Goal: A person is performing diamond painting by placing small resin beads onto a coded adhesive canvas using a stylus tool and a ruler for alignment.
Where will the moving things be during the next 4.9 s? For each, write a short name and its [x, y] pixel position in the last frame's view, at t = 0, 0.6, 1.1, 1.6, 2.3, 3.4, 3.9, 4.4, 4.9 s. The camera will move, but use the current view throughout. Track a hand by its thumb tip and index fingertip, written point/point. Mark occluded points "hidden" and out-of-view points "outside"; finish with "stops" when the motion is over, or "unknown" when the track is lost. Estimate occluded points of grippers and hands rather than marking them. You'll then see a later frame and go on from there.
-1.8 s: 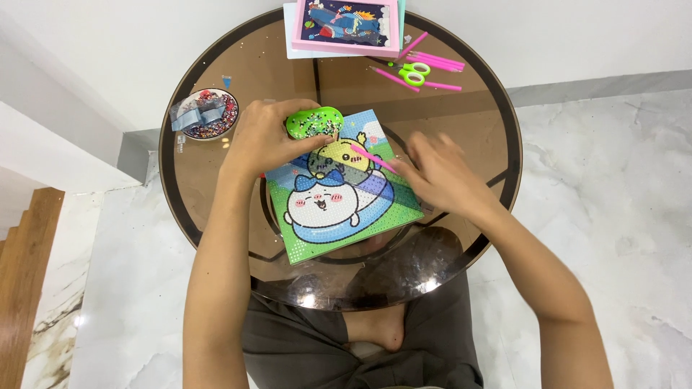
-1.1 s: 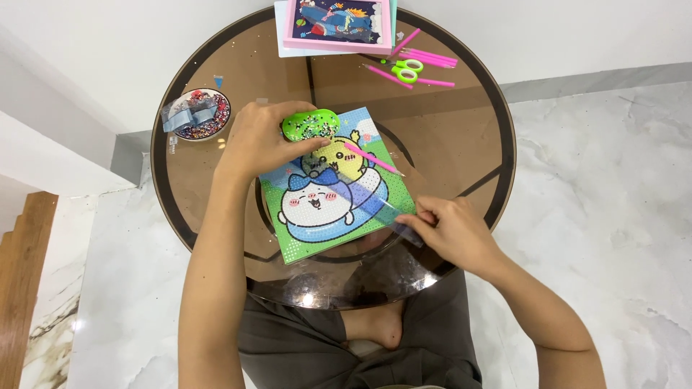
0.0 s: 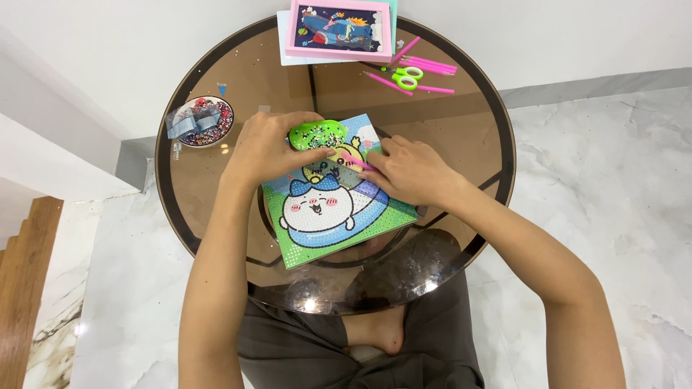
green oval bead tray: [317, 135] [324, 141] [340, 151] [343, 155] [346, 153] [346, 154] [348, 155] stops
pink stylus pen: [360, 164] [385, 90] [380, 112] [373, 125] [402, 90] [376, 130] [376, 130] [371, 137] [369, 135]
left hand: [331, 148]/[323, 120] [330, 159]/[331, 124] [347, 167]/[348, 133] [356, 173]/[351, 136] [354, 173]/[353, 137] [357, 173]/[355, 139] [361, 174]/[359, 141] stops
right hand: [365, 173]/[373, 164] [357, 109]/[369, 106] [357, 123]/[353, 132] [353, 136]/[342, 142] [388, 107]/[376, 79] [362, 132]/[360, 146] [363, 133]/[363, 147] [360, 138]/[364, 153] [356, 137]/[359, 148]

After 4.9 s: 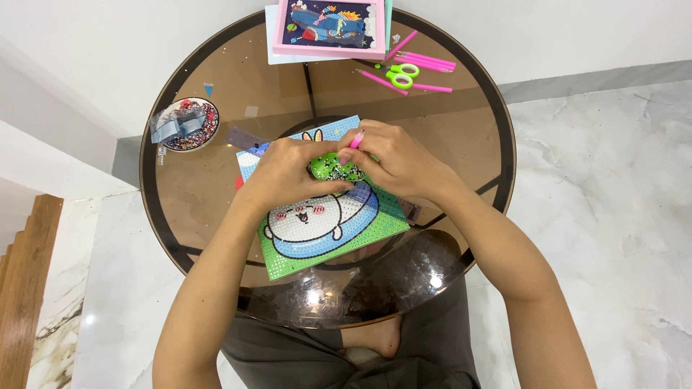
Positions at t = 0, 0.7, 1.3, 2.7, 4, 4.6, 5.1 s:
pink stylus pen: [353, 146] [372, 118] [367, 125] [353, 136] [347, 142] stops
left hand: [349, 187]/[346, 148] [348, 187]/[349, 149] [350, 187]/[348, 147] [334, 177]/[322, 161] [335, 181]/[326, 159] stops
right hand: [339, 147]/[343, 158] [365, 103]/[357, 133] [351, 124]/[351, 140] [338, 142]/[340, 151] [334, 148]/[334, 159] stops

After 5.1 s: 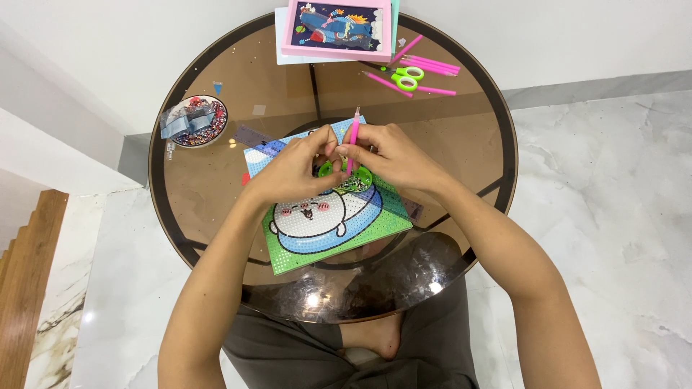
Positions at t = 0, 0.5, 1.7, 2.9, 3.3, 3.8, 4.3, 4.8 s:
green oval bead tray: [346, 176] [345, 177] [346, 158] [347, 163] stops
pink stylus pen: [353, 142] [359, 132] [399, 99] [365, 133] [368, 129] [366, 129] [365, 129] [371, 115]
left hand: [342, 180]/[330, 160] [348, 197]/[343, 157] [351, 176]/[351, 142] [356, 178]/[348, 145] stops
right hand: [336, 148]/[337, 157] [347, 140]/[343, 149] [380, 108]/[365, 117] [348, 143]/[343, 147] [350, 140]/[342, 144] [349, 142]/[344, 148] [347, 141]/[343, 147] [350, 132]/[345, 140]

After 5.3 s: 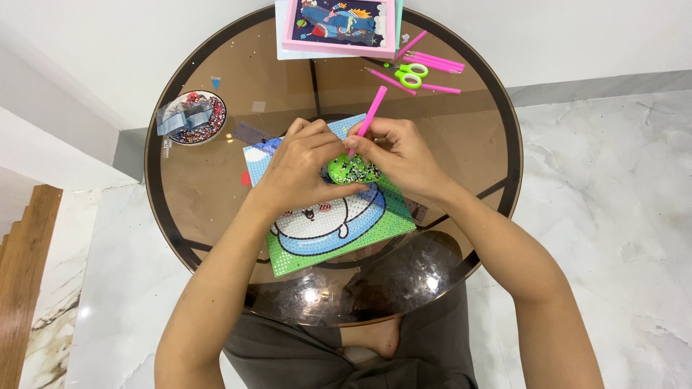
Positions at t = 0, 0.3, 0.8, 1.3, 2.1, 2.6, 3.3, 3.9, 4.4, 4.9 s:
green oval bead tray: [355, 169] [355, 165] [354, 164] [352, 162] [353, 162] [352, 162] [353, 163] [353, 163] [346, 153] [328, 134]
pink stylus pen: [368, 120] [374, 113] [379, 110] [369, 131] [373, 124] [371, 134] [372, 129] [368, 131] [396, 113] [383, 209]
left hand: [362, 185]/[349, 159] [364, 184]/[355, 152] [363, 184]/[355, 148] [362, 182]/[354, 145] [362, 181]/[355, 146] [361, 182]/[354, 147] [361, 182]/[354, 145] [361, 182]/[354, 148] [353, 172]/[348, 137] [341, 158]/[330, 120]
right hand: [344, 137]/[338, 141] [352, 127]/[348, 128] [360, 119]/[359, 124] [350, 140]/[346, 141] [350, 136]/[349, 139] [352, 149]/[348, 150] [353, 144]/[348, 145] [350, 145]/[346, 148] [369, 127]/[360, 133] [370, 225]/[363, 231]

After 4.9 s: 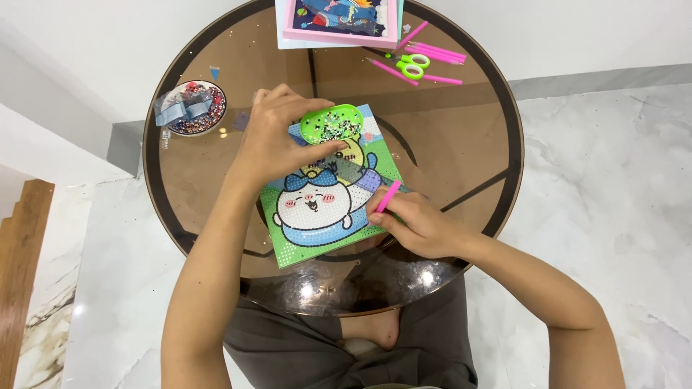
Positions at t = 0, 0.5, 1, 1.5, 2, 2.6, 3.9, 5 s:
green oval bead tray: [331, 123] [330, 122] [329, 121] [316, 111] [318, 116] [320, 118] [323, 122] [343, 141]
pink stylus pen: [386, 199] [382, 200] [378, 206] [313, 216] [318, 215] [318, 215] [311, 213] [387, 100]
translucent blue ruler: [337, 166] [337, 166] [337, 166] [337, 166] [328, 167] [333, 195] [355, 174] [355, 174]
left hand: [343, 147]/[333, 109] [341, 144]/[331, 108] [339, 142]/[329, 106] [331, 132]/[317, 96] [331, 135]/[320, 101] [334, 135]/[323, 104] [332, 141]/[325, 107] [348, 162]/[348, 124]
right hand: [373, 214]/[366, 221] [370, 218]/[365, 223] [366, 220]/[362, 223] [318, 231]/[339, 231] [402, 196]/[422, 204] [384, 236]/[414, 251] [310, 224]/[332, 205] [369, 112]/[356, 122]

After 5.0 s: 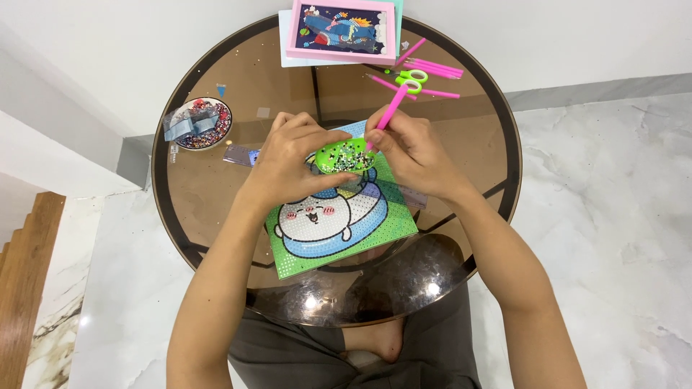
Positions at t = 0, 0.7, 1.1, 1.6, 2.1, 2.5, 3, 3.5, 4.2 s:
pink stylus pen: [386, 117] [382, 121] [386, 119] [385, 125] [379, 129] [385, 126] [382, 126] [378, 131] [388, 124]
right hand: [370, 128]/[356, 137] [365, 134]/[356, 139] [369, 133]/[360, 139] [368, 136]/[355, 144] [363, 142]/[355, 146] [369, 140]/[357, 148] [367, 140]/[358, 146] [365, 142]/[354, 148] [371, 136]/[357, 144]

